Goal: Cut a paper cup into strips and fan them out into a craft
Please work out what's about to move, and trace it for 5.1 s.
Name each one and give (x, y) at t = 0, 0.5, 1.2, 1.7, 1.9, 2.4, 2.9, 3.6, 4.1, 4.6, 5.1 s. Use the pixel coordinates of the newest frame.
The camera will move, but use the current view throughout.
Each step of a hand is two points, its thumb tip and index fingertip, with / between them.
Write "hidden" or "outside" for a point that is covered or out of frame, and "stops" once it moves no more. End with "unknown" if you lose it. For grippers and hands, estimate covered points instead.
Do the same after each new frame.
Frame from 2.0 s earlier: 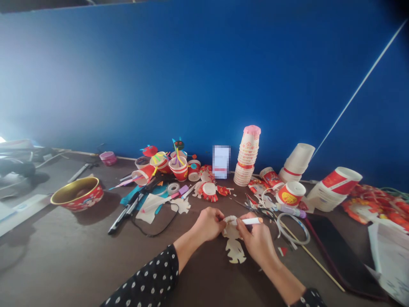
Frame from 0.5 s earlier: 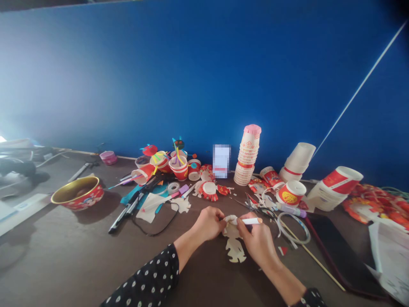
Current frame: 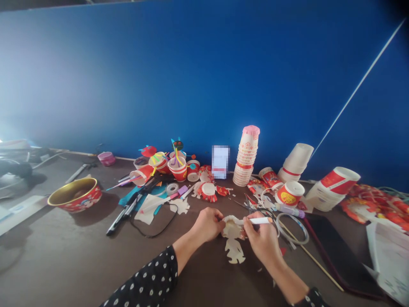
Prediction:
left hand: (224, 223)/(224, 224) (225, 224)/(225, 225) (224, 223)/(224, 225) (230, 237)/(225, 224) stops

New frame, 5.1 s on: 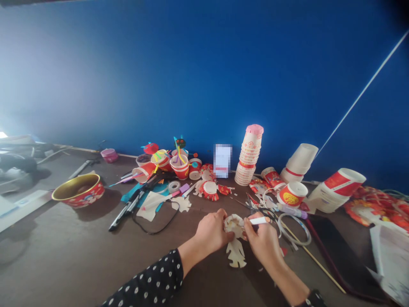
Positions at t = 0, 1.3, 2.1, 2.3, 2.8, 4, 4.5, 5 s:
left hand: (231, 235)/(226, 222) (231, 235)/(226, 222) (232, 235)/(226, 222) (231, 235)/(226, 221) (231, 235)/(225, 222) (230, 227)/(225, 219) (226, 226)/(227, 219) (225, 222)/(227, 219)

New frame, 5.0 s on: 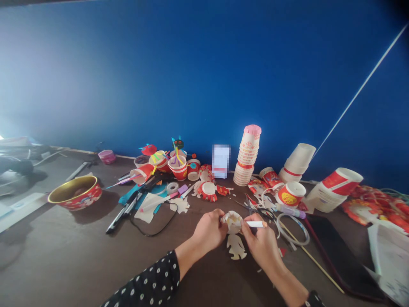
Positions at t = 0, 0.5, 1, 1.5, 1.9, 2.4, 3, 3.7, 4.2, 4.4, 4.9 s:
white marker with orange end: (254, 224) (252, 224) (252, 225) (251, 226) (251, 226) (253, 224) (253, 224) (262, 222) (258, 223) stops
left hand: (224, 223)/(225, 220) (225, 224)/(226, 220) (224, 224)/(226, 220) (224, 224)/(226, 221) (224, 225)/(225, 221) (224, 224)/(226, 219) (224, 225)/(225, 221) (223, 224)/(224, 218) (228, 233)/(225, 215) (227, 234)/(226, 218) (230, 236)/(226, 219)
right hand: (242, 220)/(244, 226) (242, 221)/(243, 226) (242, 222)/(243, 227) (240, 223)/(242, 229) (241, 223)/(243, 229) (243, 221)/(245, 228) (243, 220)/(245, 227) (251, 216)/(253, 222) (245, 220)/(247, 227) stops

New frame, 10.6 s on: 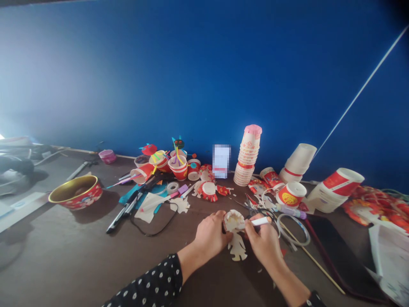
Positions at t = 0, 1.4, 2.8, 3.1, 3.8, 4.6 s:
white marker with orange end: (259, 222) (272, 221) (267, 221) (267, 221) (266, 221) (263, 221)
left hand: (229, 236)/(226, 219) (227, 232)/(226, 214) (219, 215)/(222, 219) (217, 216)/(220, 218) (217, 208)/(222, 208) (221, 218)/(223, 210)
right hand: (246, 219)/(248, 226) (263, 213)/(264, 218) (257, 214)/(258, 221) (256, 215)/(257, 221) (256, 215)/(256, 220) (253, 215)/(254, 222)

